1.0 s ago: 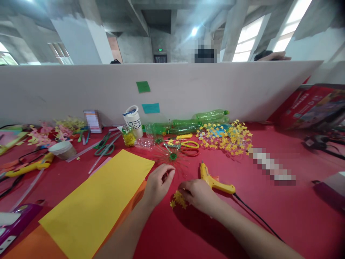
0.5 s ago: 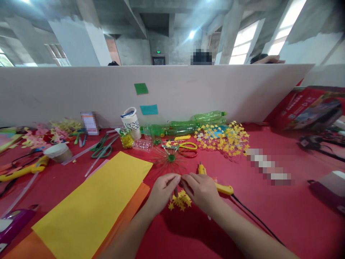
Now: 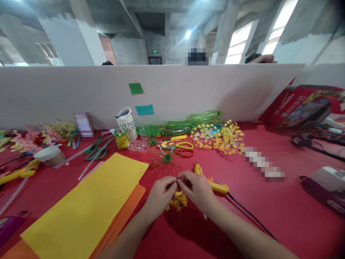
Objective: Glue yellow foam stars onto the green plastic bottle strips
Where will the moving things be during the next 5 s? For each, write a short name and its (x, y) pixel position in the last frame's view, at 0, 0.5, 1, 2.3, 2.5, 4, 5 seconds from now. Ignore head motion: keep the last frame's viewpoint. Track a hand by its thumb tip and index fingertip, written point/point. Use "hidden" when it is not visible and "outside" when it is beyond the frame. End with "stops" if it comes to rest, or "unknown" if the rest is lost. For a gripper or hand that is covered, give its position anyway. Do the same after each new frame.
yellow hot glue gun: (204, 179) (204, 179) (201, 180) (185, 174) stops
yellow foam star: (177, 180) (176, 178) (162, 167) stops
left hand: (178, 183)/(180, 190) (176, 180)/(177, 187) (163, 169)/(164, 175) stops
right hand: (179, 181)/(177, 179) (187, 174)/(184, 171) (213, 185)/(208, 181) (180, 180)/(178, 181) (180, 180)/(176, 178) (180, 181)/(178, 180) (181, 181)/(181, 184)

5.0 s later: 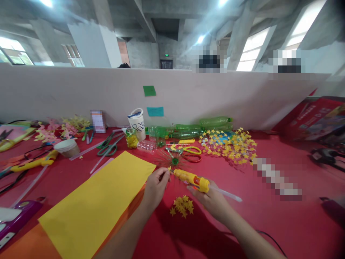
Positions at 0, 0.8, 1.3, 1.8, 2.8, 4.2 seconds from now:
yellow hot glue gun: (194, 181) (193, 181) (205, 173) (205, 187) stops
yellow foam star: (170, 169) (170, 169) (169, 169) (172, 170) (189, 151) (181, 157)
left hand: (170, 172)/(171, 176) (169, 171)/(171, 176) (169, 171)/(171, 175) (171, 172)/(174, 177) (169, 167)/(173, 167) (182, 160)/(183, 157)
right hand: (189, 186)/(189, 190) (189, 187)/(188, 187) (205, 179)/(206, 180) (209, 182)/(206, 179) (192, 152)/(192, 155) (185, 156)/(185, 158)

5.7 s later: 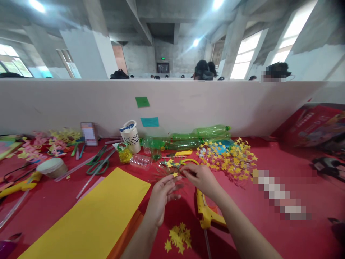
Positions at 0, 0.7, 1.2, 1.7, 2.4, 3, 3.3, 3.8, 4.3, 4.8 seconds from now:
green bottle top cut into strips: (173, 173) (173, 174) (172, 175) (172, 175) (173, 175) (172, 175) (171, 175) (167, 178) stops
yellow foam star: (175, 174) (174, 169) (174, 170) (170, 170) (170, 170) (170, 169) (166, 168) (159, 168) (158, 169) (159, 173)
left hand: (175, 183)/(174, 174) (174, 182)/(171, 171) (160, 178)/(158, 170) (151, 180)/(152, 174) (150, 179)/(150, 176) (150, 178)/(150, 175) (156, 180)/(151, 174) (149, 177)/(144, 170) (145, 178)/(144, 174) (159, 204)/(162, 195)
right hand: (185, 172)/(180, 172) (185, 172)/(178, 168) (195, 168)/(191, 165) (190, 178)/(190, 183) (195, 167)/(193, 170) (189, 176)/(189, 179) (181, 191)/(180, 194) (175, 197)/(174, 200) (187, 203)/(185, 207) (181, 234)/(182, 229)

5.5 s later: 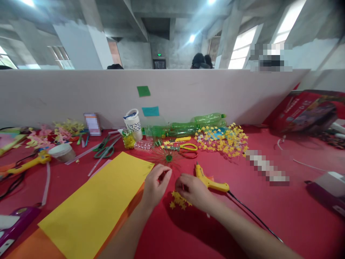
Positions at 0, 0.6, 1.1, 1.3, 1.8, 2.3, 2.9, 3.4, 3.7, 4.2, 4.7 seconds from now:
yellow hot glue gun: (204, 180) (202, 181) (201, 166) (199, 160) (191, 172) (190, 172) (190, 172) (190, 172) (189, 172) (192, 174) (195, 179)
yellow foam star: hidden (175, 173) (167, 166) stops
left hand: (170, 172)/(172, 173) (173, 175)/(174, 181) (166, 169)/(167, 173) stops
right hand: (179, 189)/(177, 191) (200, 171)/(194, 165) (212, 173)/(204, 167) (197, 168)/(195, 163) (186, 178)/(189, 185) (186, 178)/(191, 186) (186, 178)/(192, 186) (187, 179)/(192, 186) (186, 179)/(192, 185) (188, 179)/(194, 183) (211, 184)/(202, 179)

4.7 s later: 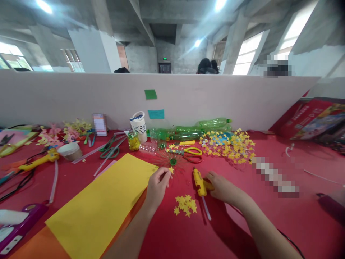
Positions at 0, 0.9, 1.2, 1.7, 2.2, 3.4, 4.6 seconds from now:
yellow foam star: (171, 170) (176, 176) (177, 175) (181, 167) (192, 153) (182, 157) (180, 155)
left hand: (172, 172)/(172, 177) (175, 179)/(175, 181) (176, 178)/(175, 182) (179, 170)/(178, 173) (179, 163)/(183, 163) (182, 162)/(183, 155) (182, 162)/(183, 155)
right hand: (216, 191)/(207, 185) (181, 177)/(178, 177) (181, 171)/(178, 173) (186, 165)/(184, 166) (194, 154)/(194, 155) (186, 155)/(185, 157) (185, 153)/(184, 153)

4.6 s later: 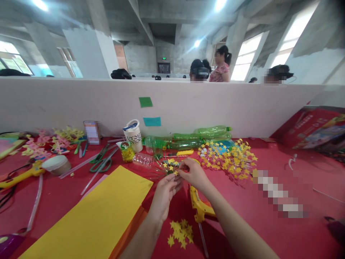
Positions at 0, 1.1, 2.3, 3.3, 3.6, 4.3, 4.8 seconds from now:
yellow foam star: (176, 173) (175, 172) (173, 168) (172, 167) (172, 166) hidden hidden
left hand: (178, 182)/(179, 174) (177, 182)/(177, 173) (149, 172)/(150, 168) (149, 175)/(145, 170) (152, 175)/(148, 172) (153, 178)/(154, 176) (167, 184)/(166, 171)
right hand: (182, 170)/(180, 170) (180, 167)/(180, 164) (185, 169)/(182, 168) (183, 181)/(184, 178) (176, 174)/(180, 176) (183, 165)/(182, 170) (183, 166)/(183, 174)

